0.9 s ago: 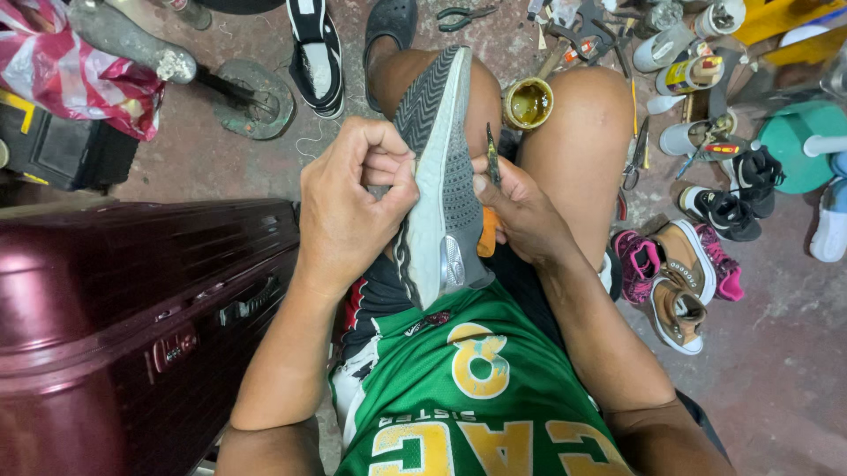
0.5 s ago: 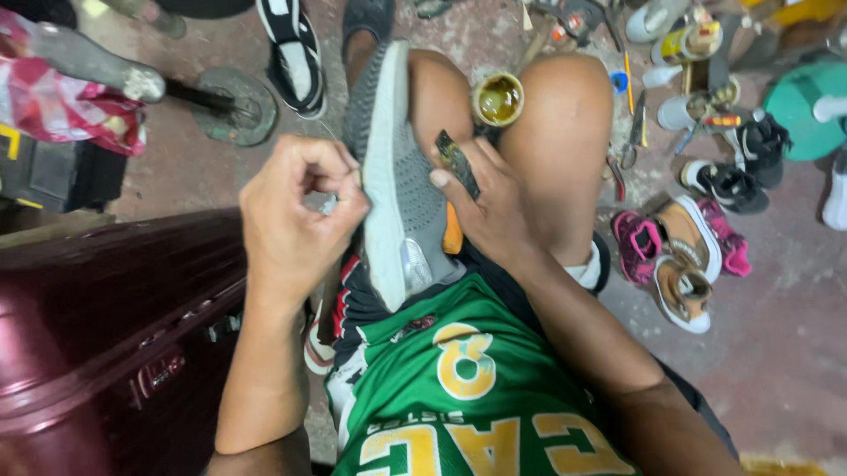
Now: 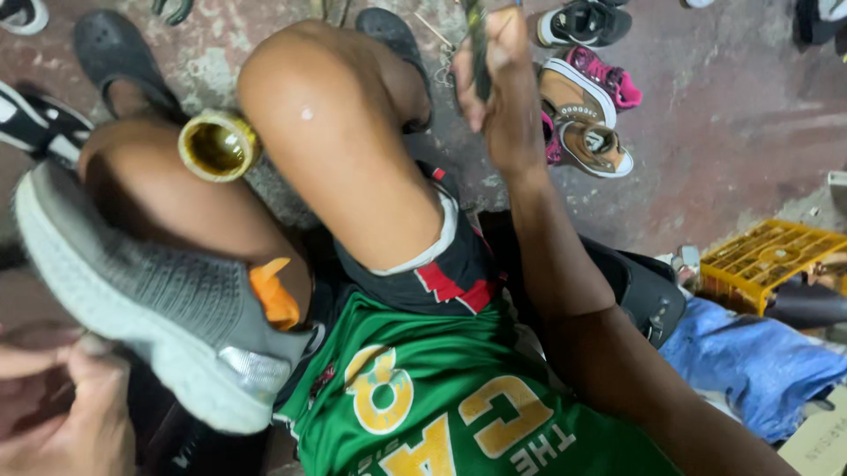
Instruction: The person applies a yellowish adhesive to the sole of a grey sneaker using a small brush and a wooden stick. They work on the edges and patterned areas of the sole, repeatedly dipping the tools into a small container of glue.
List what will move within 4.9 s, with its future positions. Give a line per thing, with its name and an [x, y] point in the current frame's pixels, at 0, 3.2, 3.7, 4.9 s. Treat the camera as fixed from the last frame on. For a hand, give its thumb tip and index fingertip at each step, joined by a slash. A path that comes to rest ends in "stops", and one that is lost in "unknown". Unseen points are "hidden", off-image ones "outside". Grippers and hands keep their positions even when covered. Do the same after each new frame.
grey sneaker with patterned sole: [159, 304] [148, 336] [184, 291] [173, 314]
thin wooden glue stick: hidden hidden [439, 7] [291, 71]
left hand: [110, 347]/[79, 361] [127, 343]/[84, 350] [139, 319]/[98, 329] [131, 311]/[93, 316]
right hand: [486, 52]/[474, 49] [417, 9]/[429, 1] outside [302, 55]/[279, 44]

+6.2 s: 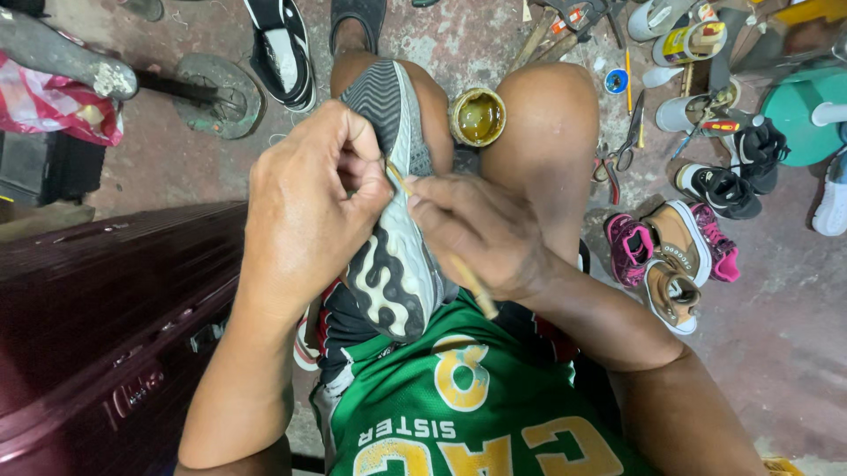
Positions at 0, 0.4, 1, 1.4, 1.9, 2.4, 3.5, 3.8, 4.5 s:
thin wooden glue stick: [443, 241] [465, 234] [525, 104] [531, 83] [515, 153] [496, 238] [481, 210] [495, 136] [478, 226]
left hand: [378, 171]/[360, 164] [384, 174]/[366, 168] [380, 187]/[369, 174] [386, 182]/[368, 171] [390, 176]/[371, 170] [387, 174]/[368, 169] [379, 197]/[390, 165] [380, 201]/[391, 167] [382, 207]/[388, 163]
right hand: [423, 216]/[422, 204] [436, 210]/[436, 200] [500, 126]/[498, 108] [504, 110]/[506, 100] [821, 123]/[795, 112] [446, 216]/[459, 202] [461, 203]/[462, 199] [464, 161]/[456, 155] [452, 207]/[468, 205]

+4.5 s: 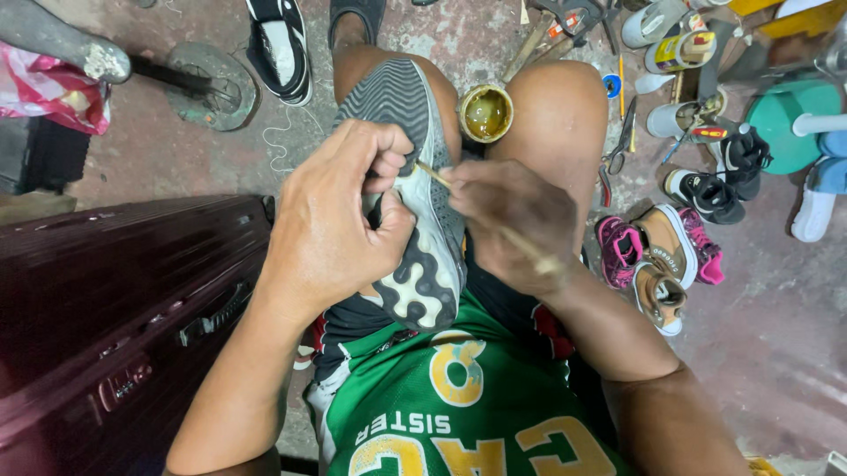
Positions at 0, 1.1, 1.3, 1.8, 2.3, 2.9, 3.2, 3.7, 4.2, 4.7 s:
thin wooden glue stick: [486, 217] [714, 155] [698, 191] [500, 218] [474, 233] [458, 240] [478, 246] [502, 167] [661, 187] [465, 151]
left hand: [389, 196]/[397, 150] [403, 179]/[388, 147] [403, 172]/[385, 146] [397, 169]/[381, 150] [394, 172]/[384, 153] [386, 176]/[394, 139] [386, 187]/[399, 150] [380, 192]/[395, 151] [388, 196]/[398, 151] [385, 197]/[396, 151]
right hand: [459, 199]/[477, 196] [704, 156]/[688, 140] [679, 189]/[673, 166] [454, 208]/[462, 190] [438, 214]/[443, 201] [435, 209]/[444, 205] [451, 219]/[457, 210] [467, 168]/[459, 166] [579, 181]/[575, 159] [417, 201]/[438, 183]

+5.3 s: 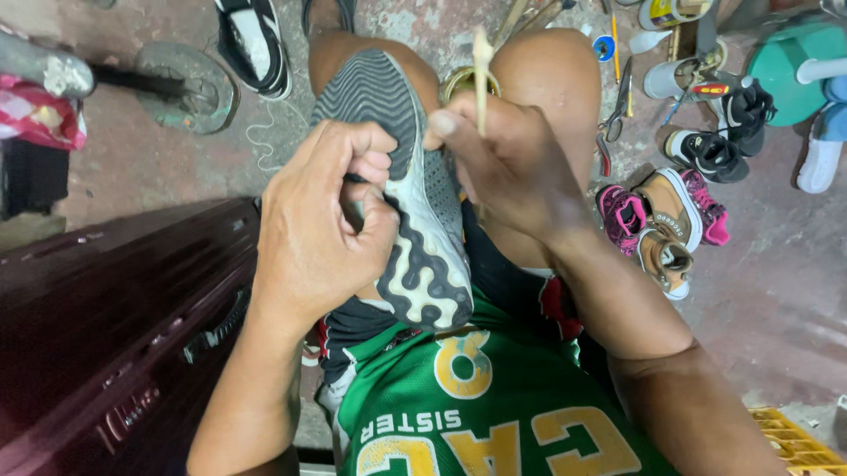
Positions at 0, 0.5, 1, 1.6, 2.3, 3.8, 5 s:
grey sneaker with patterned sole: [401, 189] [394, 192] [393, 201] [388, 223] [385, 249] [383, 218] [377, 197]
thin wooden glue stick: [480, 99] [443, 221] [456, 151] [493, 122] [464, 158] [520, 128] [528, 201]
left hand: [368, 193]/[382, 144] [358, 194]/[368, 143] [358, 127]/[336, 74] [384, 208]/[342, 69] [367, 215]/[324, 95] [419, 312]/[345, 240] [410, 274]/[308, 220]
right hand: [433, 126]/[434, 143] [442, 226]/[411, 169] [434, 182]/[409, 118] [436, 169]/[430, 87] [391, 216]/[387, 160] [454, 166]/[449, 147] [419, 206]/[457, 175]

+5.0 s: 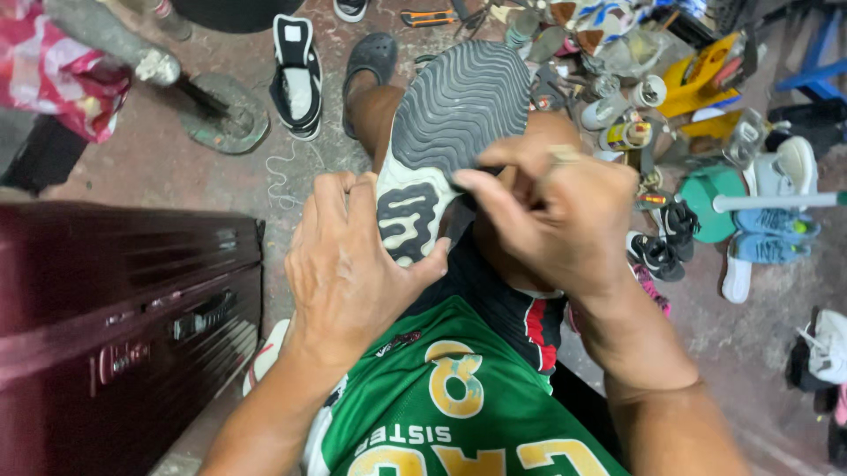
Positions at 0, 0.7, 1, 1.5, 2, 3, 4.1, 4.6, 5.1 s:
grey sneaker with patterned sole: [437, 165] [444, 157] [444, 155] [443, 156] [407, 131] [379, 145] [367, 145] [377, 129] [396, 113]
thin wooden glue stick: [553, 172] [458, 172] [454, 176] [462, 165] [505, 220] [499, 235] [522, 174] [527, 147] [513, 189]
left hand: [438, 247]/[375, 178] [447, 236]/[387, 179] [450, 232]/[388, 179] [448, 232]/[386, 175] [423, 208]/[360, 159] [399, 234]/[358, 191] [407, 223]/[372, 196] [405, 199]/[400, 175] [422, 168]/[419, 149]
right hand: [472, 169]/[504, 151] [447, 166]/[472, 154] [448, 164]/[467, 152] [452, 170]/[472, 153] [449, 248]/[447, 187] [447, 236]/[460, 216] [465, 189]/[478, 178] [478, 161]/[489, 149] [475, 187]/[481, 140]

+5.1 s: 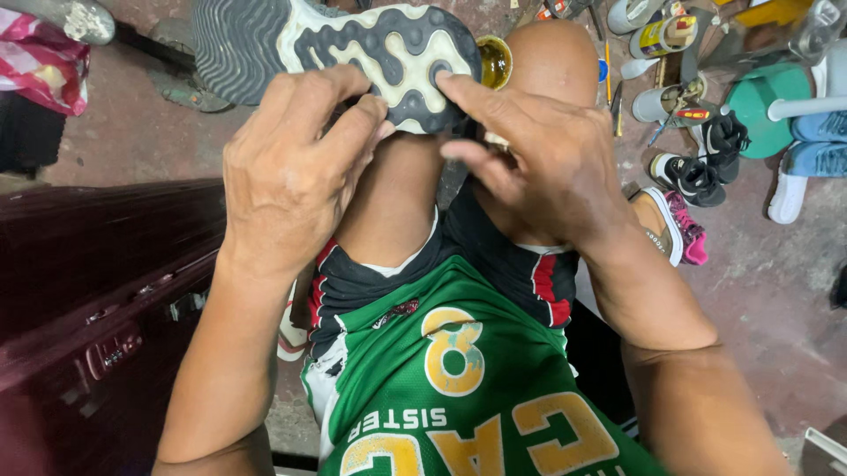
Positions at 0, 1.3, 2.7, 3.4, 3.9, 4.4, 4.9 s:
grey sneaker with patterned sole: [337, 59] [332, 61] [325, 83] [332, 71] [330, 69] [342, 71] [353, 84]
thin wooden glue stick: [500, 141] [555, 76] [541, 100] [487, 114] [503, 98] [572, 49] hidden
left hand: [382, 128]/[371, 106] [409, 155]/[394, 79] [411, 179]/[362, 76] [413, 177]/[382, 70] [419, 159]/[385, 69] [420, 87]/[412, 66] [331, 104]/[335, 82]
right hand: [454, 142]/[453, 83] [446, 107]/[455, 54] [452, 120]/[465, 87] [427, 113]/[444, 64] [435, 88]/[448, 88] [490, 74]/[485, 46] [643, 107]/[636, 113]

